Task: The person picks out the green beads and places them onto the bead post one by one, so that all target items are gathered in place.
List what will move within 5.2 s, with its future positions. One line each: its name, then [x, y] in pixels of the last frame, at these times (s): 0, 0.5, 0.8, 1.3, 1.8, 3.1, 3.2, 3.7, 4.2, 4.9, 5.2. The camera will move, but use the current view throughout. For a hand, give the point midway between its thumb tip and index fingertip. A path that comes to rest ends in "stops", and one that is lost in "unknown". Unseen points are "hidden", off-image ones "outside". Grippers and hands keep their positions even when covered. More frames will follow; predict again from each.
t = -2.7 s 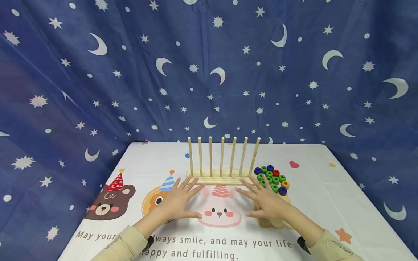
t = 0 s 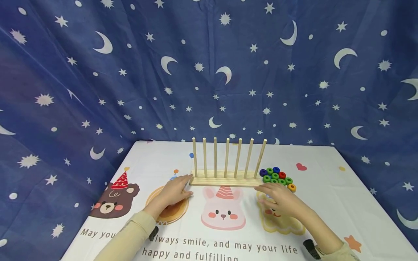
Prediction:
right hand: [256, 194] [258, 195] [260, 193] [263, 190] [269, 186] [278, 192] stops

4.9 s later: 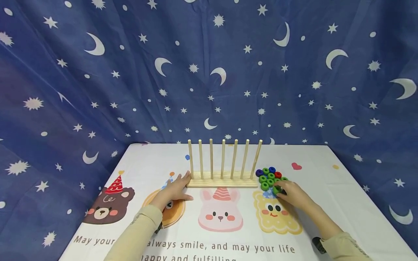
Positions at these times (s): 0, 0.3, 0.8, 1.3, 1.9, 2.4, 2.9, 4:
green wooden bead: [276, 190] [273, 191] [264, 189] [253, 187] [244, 184] [233, 182] [228, 181] [227, 174]
right hand: [274, 191] [272, 192] [262, 189] [251, 188] [241, 184] [230, 183] [226, 183] [225, 175]

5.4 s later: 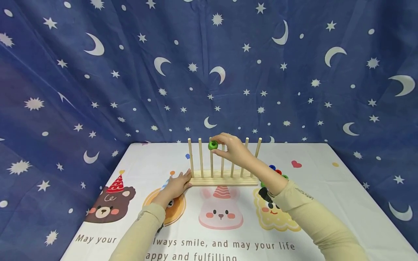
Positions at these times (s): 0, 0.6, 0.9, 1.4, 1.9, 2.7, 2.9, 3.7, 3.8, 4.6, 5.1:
green wooden bead: [213, 145] [203, 136] [201, 136] [199, 136] [199, 136] [200, 138] [202, 175] stops
right hand: [211, 147] [201, 138] [199, 138] [196, 138] [196, 139] [197, 140] [197, 140] [200, 135] [200, 136] [205, 149] [211, 159]

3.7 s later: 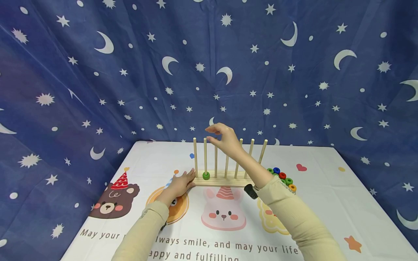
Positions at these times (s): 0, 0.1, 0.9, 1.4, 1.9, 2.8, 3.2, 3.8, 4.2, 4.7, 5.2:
right hand: [205, 135] [206, 136] [210, 149] [217, 159] [221, 170] [245, 180] [261, 178] [276, 171] [287, 171] [293, 176] [290, 178]

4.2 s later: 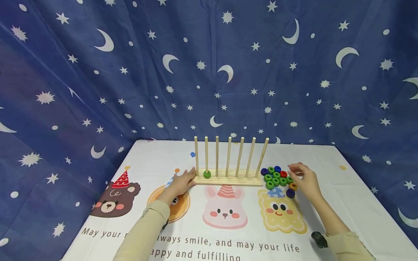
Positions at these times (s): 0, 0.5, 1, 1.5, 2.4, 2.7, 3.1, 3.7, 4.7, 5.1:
green wooden bead: [289, 180] [289, 180] [289, 180] [291, 178] [293, 178] [293, 176] [294, 176] [294, 176] [282, 181] [274, 180]
right hand: [288, 170] [294, 175] [291, 177] [290, 179] [291, 179] [292, 178] [292, 177] [293, 177] [278, 182] [272, 180]

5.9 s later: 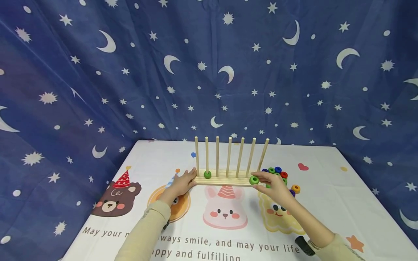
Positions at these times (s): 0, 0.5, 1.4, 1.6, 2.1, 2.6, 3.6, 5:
green wooden bead: [254, 180] [244, 179] [226, 174] [223, 170] [219, 158] [214, 146] [208, 132] [208, 171]
right hand: [251, 180] [242, 180] [224, 173] [220, 170] [217, 159] [212, 147] [206, 133] [207, 136]

